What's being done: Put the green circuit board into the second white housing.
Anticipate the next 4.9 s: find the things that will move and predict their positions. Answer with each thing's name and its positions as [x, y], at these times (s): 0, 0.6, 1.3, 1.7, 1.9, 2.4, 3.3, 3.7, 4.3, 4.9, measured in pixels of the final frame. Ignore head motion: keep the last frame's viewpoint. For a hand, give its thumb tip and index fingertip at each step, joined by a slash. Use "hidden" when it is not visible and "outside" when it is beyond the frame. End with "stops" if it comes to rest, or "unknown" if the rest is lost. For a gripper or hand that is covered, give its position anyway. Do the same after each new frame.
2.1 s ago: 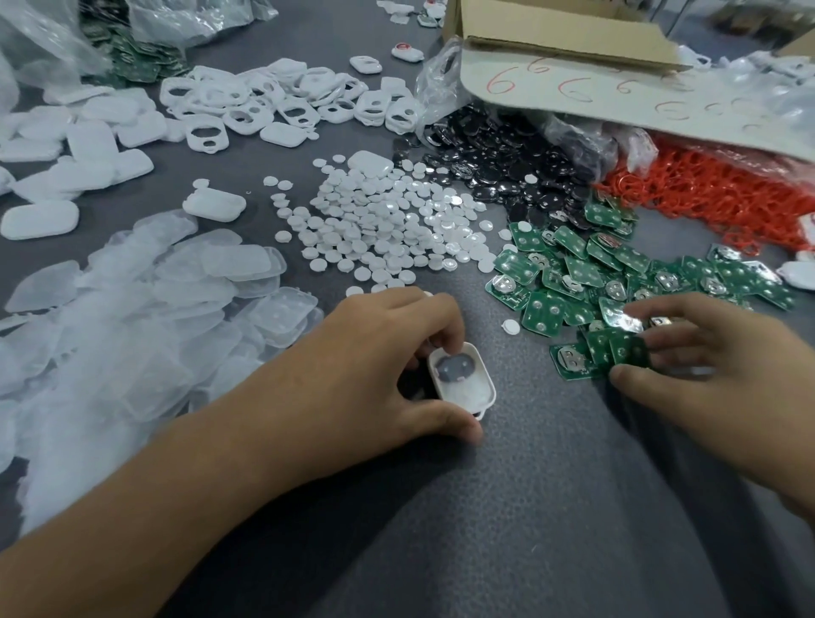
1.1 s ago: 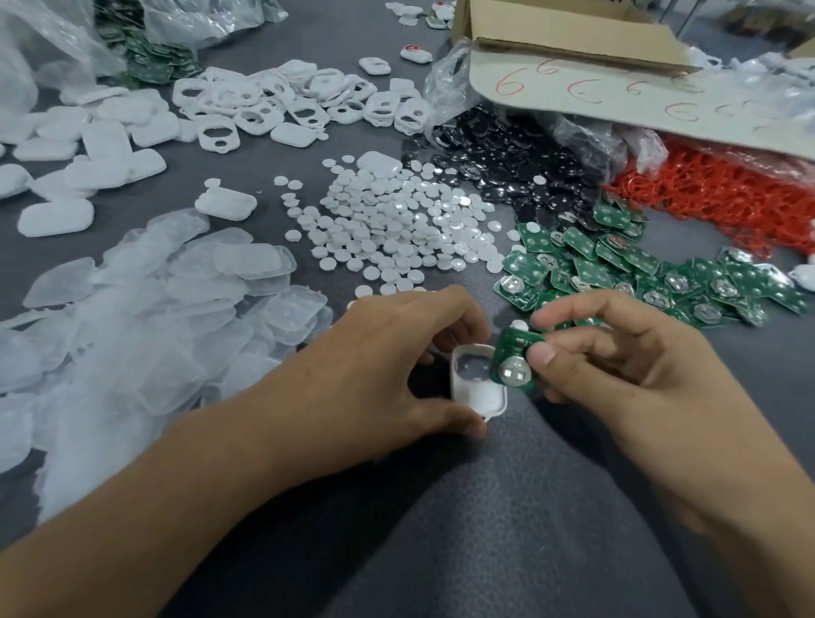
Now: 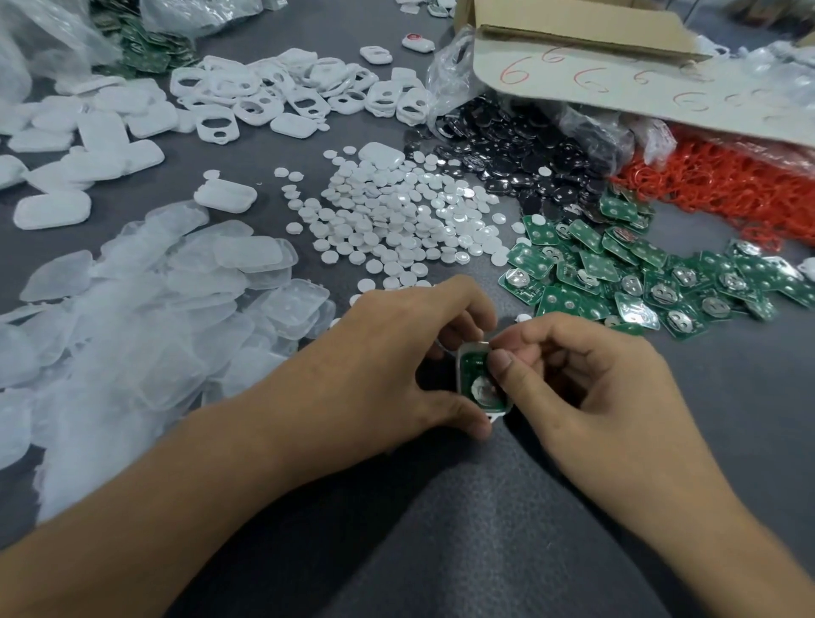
white plastic lid: [52, 209] [52, 209] [52, 209] [52, 209] [52, 209] [104, 181] [250, 103] [554, 263] [541, 311] [519, 355]
left hand: [503, 439]/[496, 333] [506, 437]/[491, 328] [510, 438]/[488, 329] [503, 428]/[492, 329] [481, 348]/[485, 296] [48, 162]/[55, 145] [248, 146]/[249, 99] [540, 273]/[548, 258] [527, 300]/[529, 274] [500, 443]/[545, 270]
right hand: [490, 366]/[489, 363] [485, 393]/[485, 376] [484, 398]/[491, 389] [489, 387]/[493, 373] [503, 331]/[502, 324] [138, 179]/[132, 180] [316, 126]/[317, 112] [533, 312]/[546, 217] [526, 366]/[535, 280] [498, 395]/[488, 323]

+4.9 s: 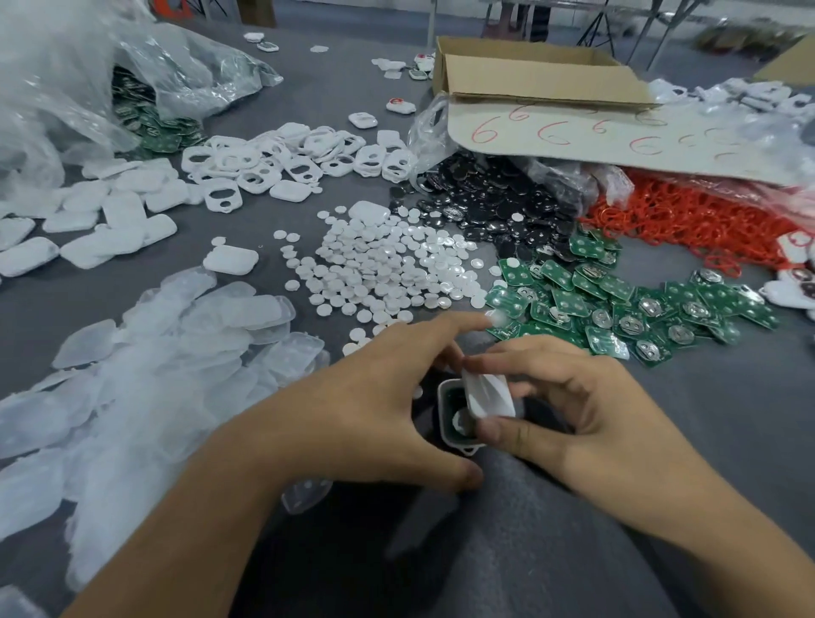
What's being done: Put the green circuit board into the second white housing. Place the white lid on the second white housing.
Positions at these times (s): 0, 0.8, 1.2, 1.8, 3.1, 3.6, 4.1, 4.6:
white plastic lid: [489, 395] [526, 383] [531, 419] [523, 423] [523, 423] [523, 423] [523, 423] [524, 414]
left hand: [478, 477]/[508, 317] [483, 467]/[499, 329] [480, 452]/[511, 330] [475, 432]/[490, 331] [472, 452]/[488, 337] [473, 453]/[491, 337] [471, 443]/[491, 346] [456, 435]/[497, 337]
right hand: [475, 431]/[463, 366] [523, 430]/[519, 349] [524, 469]/[498, 387] [468, 441]/[470, 405] [469, 433]/[470, 406] [466, 426]/[464, 400] [469, 426]/[468, 405] [510, 450]/[504, 404]

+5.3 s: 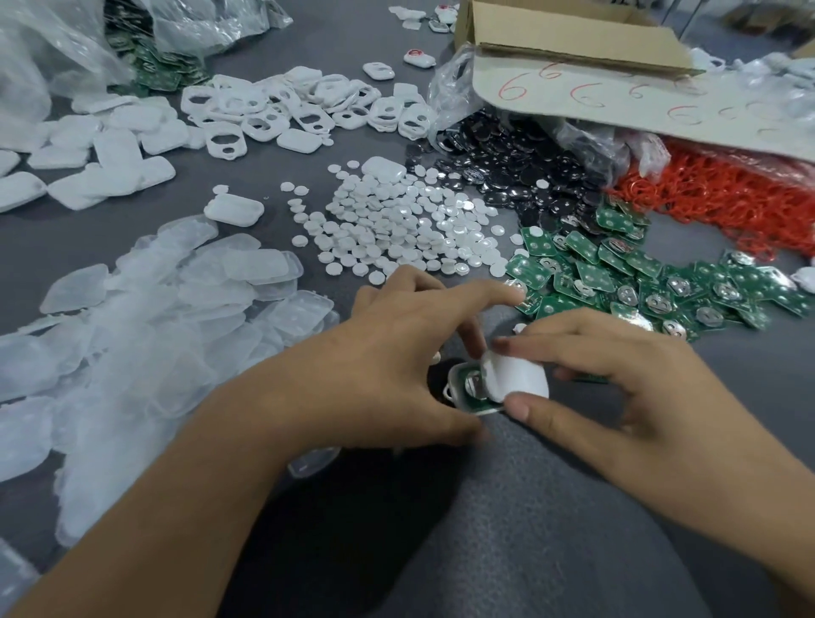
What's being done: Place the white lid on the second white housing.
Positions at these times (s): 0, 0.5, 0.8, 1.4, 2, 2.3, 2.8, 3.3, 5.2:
white plastic housing: [476, 387] [482, 390] [483, 390] [490, 386] [527, 321] [524, 305] [522, 323] [572, 310] hidden
white plastic lid: [514, 378] [491, 388] [486, 387] [491, 381] [529, 316] [524, 311] hidden hidden hidden
left hand: [487, 433]/[542, 297] [489, 424]/[527, 293] [493, 425]/[522, 298] [496, 416]/[486, 360] [511, 342]/[521, 323] [514, 327]/[515, 314] [506, 326]/[509, 291] [553, 323]/[577, 287] [323, 258]/[338, 256]
right hand: [505, 404]/[493, 355] [490, 414]/[465, 371] [488, 415]/[470, 392] [497, 429]/[495, 359] [531, 340]/[546, 322] [557, 317]/[545, 285] [542, 336]/[533, 286] [575, 307]/[573, 276] [299, 200]/[283, 180]

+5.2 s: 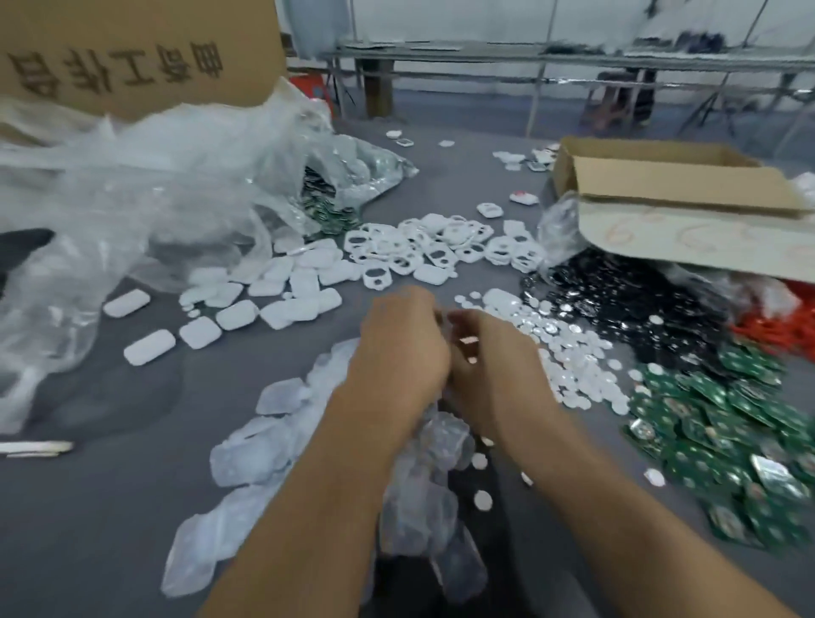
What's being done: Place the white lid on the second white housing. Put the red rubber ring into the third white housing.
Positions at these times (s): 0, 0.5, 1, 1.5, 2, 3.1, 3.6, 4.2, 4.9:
white plastic housing: [377, 275] [379, 264] [468, 295] [667, 582] [670, 586] [610, 532] [590, 549] stops
left hand: [451, 377]/[461, 374] [374, 265]/[358, 250] [459, 309]/[472, 276] [674, 580]/[665, 523] [654, 574]/[657, 518] [611, 558]/[654, 558] [729, 409]/[781, 412] [785, 319]/[789, 325] [807, 349]/[811, 334]
right hand: [446, 338]/[432, 319] [397, 278]/[390, 280] [481, 288]/[487, 289] [657, 534]/[669, 546] [681, 524]/[668, 543] [615, 598]/[648, 535] [742, 420]/[741, 419] outside/[794, 351] [808, 366]/[796, 341]

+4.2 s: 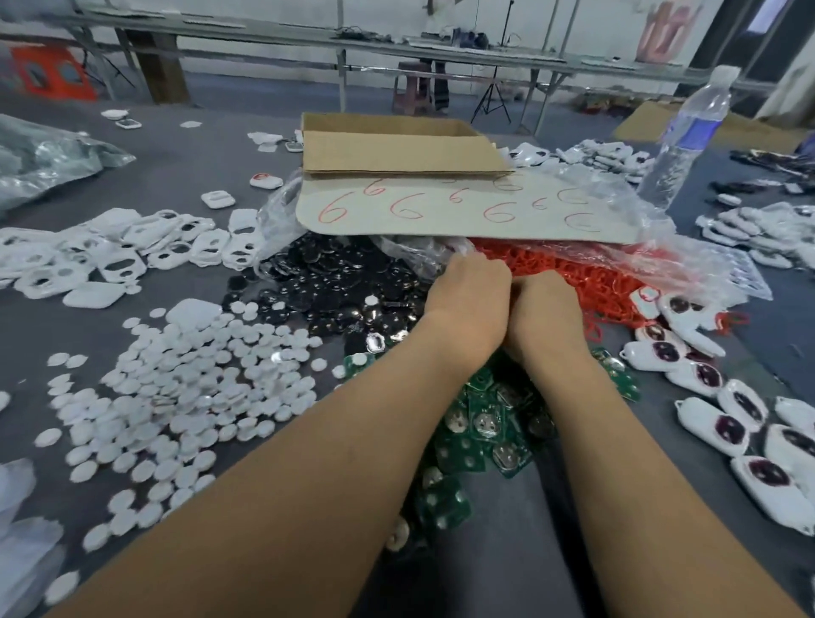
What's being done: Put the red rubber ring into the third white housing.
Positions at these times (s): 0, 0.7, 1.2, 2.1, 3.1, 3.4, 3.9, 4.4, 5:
red rubber ring: hidden [452, 309] [176, 501] [205, 564] outside outside outside outside outside
left hand: [477, 278]/[488, 282] [443, 316]/[442, 299] [160, 519]/[152, 470] outside/[206, 544] outside/[215, 538] outside/[216, 550] outside/[211, 565] outside/[207, 592] outside/[223, 611]
right hand: [514, 308]/[495, 306] [445, 334]/[429, 311] [197, 492]/[172, 508] [211, 606]/[201, 555] outside outside outside outside outside

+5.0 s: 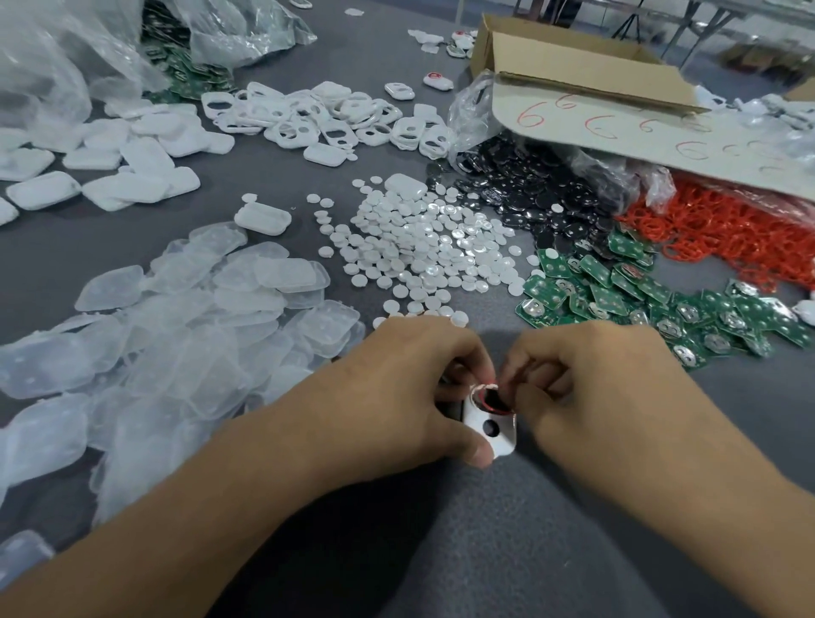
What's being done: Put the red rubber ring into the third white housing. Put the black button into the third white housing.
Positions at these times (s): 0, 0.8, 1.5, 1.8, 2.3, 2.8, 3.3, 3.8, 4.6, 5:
white plastic housing: [490, 422] [490, 425] [493, 424] [493, 424] [493, 425] [492, 425] [494, 427] [493, 424] [473, 405] [487, 376]
red rubber ring: [490, 400] [493, 397] [521, 365] [516, 353] [502, 405] [491, 402] [488, 399] [483, 396] [476, 390] hidden
left hand: [506, 460]/[497, 384] [502, 434]/[498, 394] [508, 359]/[507, 360] [502, 348]/[505, 354] [512, 466]/[522, 351] [505, 468]/[513, 353] [502, 471]/[499, 367] [504, 464]/[501, 367] [527, 441]/[493, 383] [525, 389]/[510, 358]
right hand: [523, 394]/[501, 393] [488, 424]/[504, 411] [536, 365]/[530, 372] [510, 377]/[507, 342] [505, 422]/[492, 405] [486, 427]/[488, 412] [469, 430]/[492, 407] [471, 409]/[502, 396] [534, 394]/[558, 386] [502, 393]/[494, 372]

